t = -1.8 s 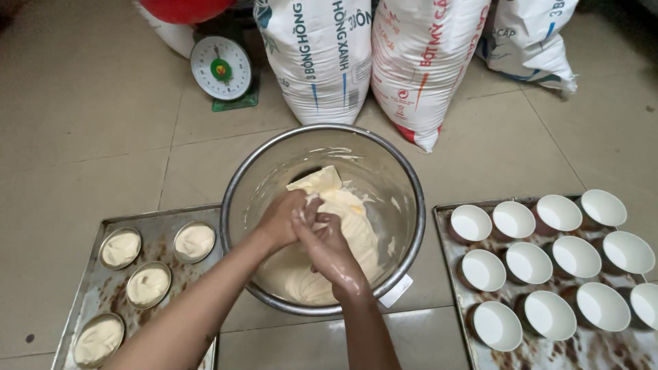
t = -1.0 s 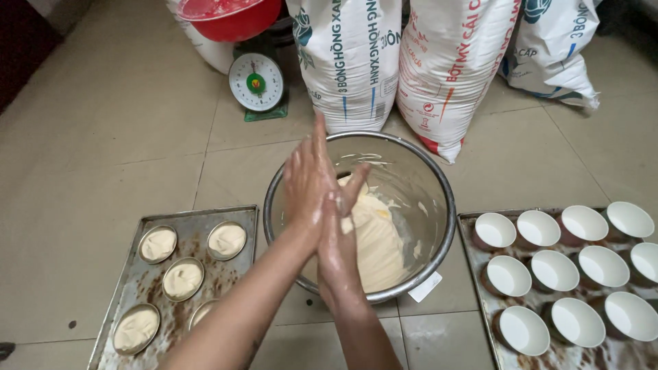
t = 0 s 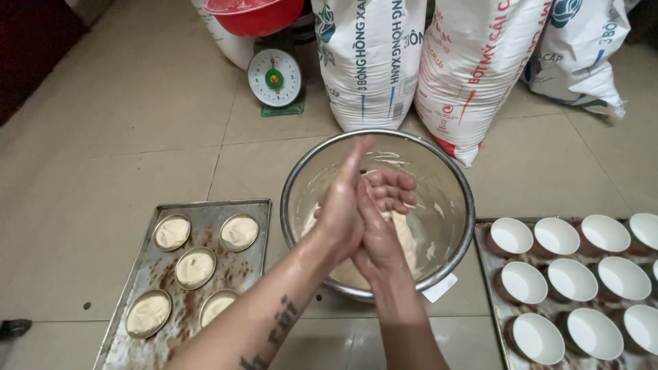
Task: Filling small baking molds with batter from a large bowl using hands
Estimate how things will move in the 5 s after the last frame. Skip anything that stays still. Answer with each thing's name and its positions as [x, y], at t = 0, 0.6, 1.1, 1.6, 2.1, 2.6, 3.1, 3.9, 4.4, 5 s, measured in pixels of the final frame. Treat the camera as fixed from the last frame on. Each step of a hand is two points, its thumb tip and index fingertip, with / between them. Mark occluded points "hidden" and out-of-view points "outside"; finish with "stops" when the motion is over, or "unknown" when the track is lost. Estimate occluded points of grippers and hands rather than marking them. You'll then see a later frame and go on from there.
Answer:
large steel mixing bowl: [377, 214] [377, 214] [377, 214] [366, 210] [350, 205] [334, 216] [319, 211] [312, 213] [310, 213] [342, 199]
left hand: [354, 141]/[367, 134] [368, 216]/[372, 167] [369, 198]/[384, 155] [341, 207]/[326, 193] [286, 214]/[283, 211] [336, 211]/[341, 208] [330, 254]/[330, 262] [344, 256]/[348, 262] [359, 273]/[357, 277] [206, 229]/[219, 215]
right hand: [360, 189]/[353, 179] [339, 197]/[338, 200] [439, 158]/[457, 140] [450, 195]/[456, 199] [398, 164]/[399, 161] [377, 165]/[377, 161] [360, 160]/[358, 155] [353, 165]/[351, 162] [346, 165]/[346, 164] [388, 138]/[385, 134]

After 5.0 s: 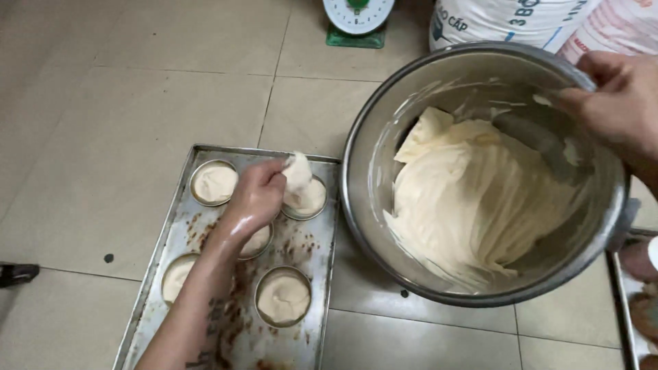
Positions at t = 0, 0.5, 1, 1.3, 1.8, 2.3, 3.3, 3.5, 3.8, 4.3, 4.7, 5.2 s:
large steel mixing bowl: [484, 173] [491, 181] [482, 172] [480, 170] [483, 176] [499, 184] [484, 172] [484, 173] [487, 176] [482, 176] stops
left hand: [282, 182]/[295, 165] [289, 197]/[302, 188] [297, 219]/[304, 197] [289, 208]/[299, 192] [367, 179]/[388, 160] [433, 253]/[444, 248] [290, 161]/[300, 132] [294, 183]/[294, 183] [282, 221]/[294, 194] [309, 208]/[315, 190] [285, 215]/[300, 190] [292, 214]/[307, 191]
right hand: [561, 96]/[557, 90] [592, 106]/[609, 95] [568, 100]/[586, 100] [560, 101]/[573, 100] [550, 106]/[540, 87] [537, 121]/[549, 124] [561, 101]/[570, 92] [571, 103]/[586, 103] [582, 108]/[603, 96] [572, 109]/[593, 105] stops

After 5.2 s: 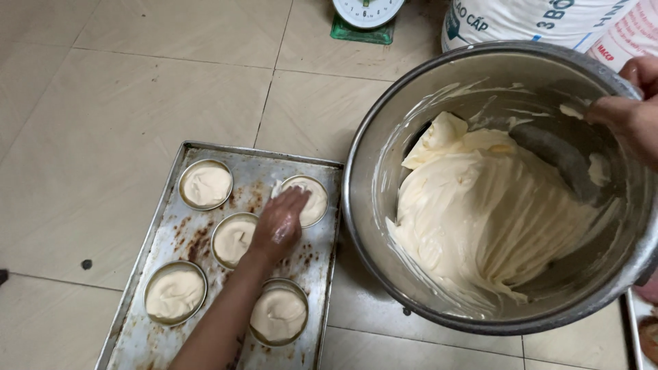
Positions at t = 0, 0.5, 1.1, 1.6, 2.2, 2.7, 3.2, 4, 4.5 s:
large steel mixing bowl: [502, 187] [500, 188] [501, 184] [500, 183] [499, 184] [495, 187] [483, 204] stops
left hand: [291, 218]/[307, 193] [290, 230]/[312, 199] [298, 209]/[314, 181] [291, 233]/[316, 207] [277, 208]/[282, 170] [286, 222]/[294, 193] [422, 210]/[426, 209] [423, 254]/[423, 256] [452, 267]/[443, 274]
right hand: [599, 115]/[626, 107] [597, 112]/[624, 103] [594, 109]/[621, 101] [595, 107]/[627, 100] [593, 110]/[619, 94] [589, 109]/[611, 110] [561, 132]/[564, 128] [557, 133]/[571, 140] [550, 131]/[565, 136]

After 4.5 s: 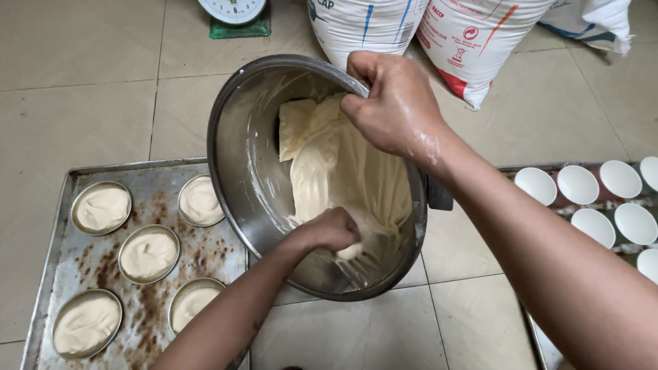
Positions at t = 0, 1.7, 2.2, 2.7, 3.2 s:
large steel mixing bowl: [318, 178] hidden hidden [385, 168] [323, 174]
left hand: [350, 238]/[344, 246] [120, 226]/[127, 201] [97, 221]/[102, 200] [42, 178]/[42, 161] [339, 206]/[346, 198]

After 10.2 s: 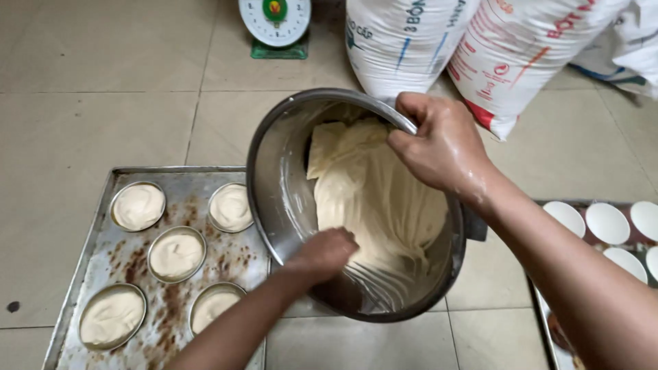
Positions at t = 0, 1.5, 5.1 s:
left hand: [349, 250]/[350, 256] [358, 254]/[355, 254] [186, 281]/[181, 244]

